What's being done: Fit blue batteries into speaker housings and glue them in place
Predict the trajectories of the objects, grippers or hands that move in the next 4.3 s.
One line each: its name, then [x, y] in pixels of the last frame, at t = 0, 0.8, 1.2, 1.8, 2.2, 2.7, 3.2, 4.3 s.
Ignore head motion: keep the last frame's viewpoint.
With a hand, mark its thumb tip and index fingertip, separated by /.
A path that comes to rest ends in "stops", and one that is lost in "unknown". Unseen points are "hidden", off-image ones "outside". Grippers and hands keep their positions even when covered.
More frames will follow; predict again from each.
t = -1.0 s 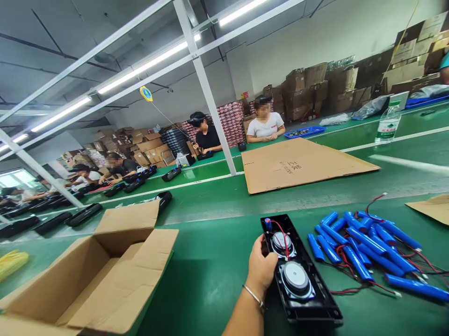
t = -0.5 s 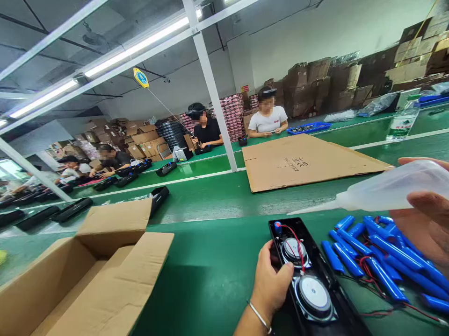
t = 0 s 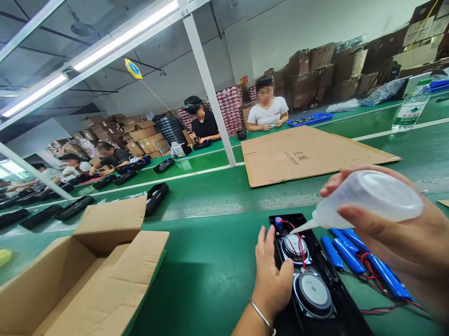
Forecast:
translucent plastic glue bottle: [365, 200] [280, 207] [272, 206] [268, 207] [266, 209] [265, 212] [264, 213] [291, 208]
left hand: [289, 262]/[275, 231] [292, 270]/[295, 262] [292, 271]/[295, 259] [292, 269]/[295, 258] [291, 269]/[295, 259] [292, 270]/[294, 259] [291, 271]/[293, 260] [287, 272]/[292, 263]
right hand: [332, 208]/[339, 178] [263, 216]/[270, 189] [257, 216]/[263, 191] [254, 218]/[259, 192] [253, 220]/[257, 195] [252, 222]/[254, 198] [253, 223]/[253, 200] [274, 217]/[282, 192]

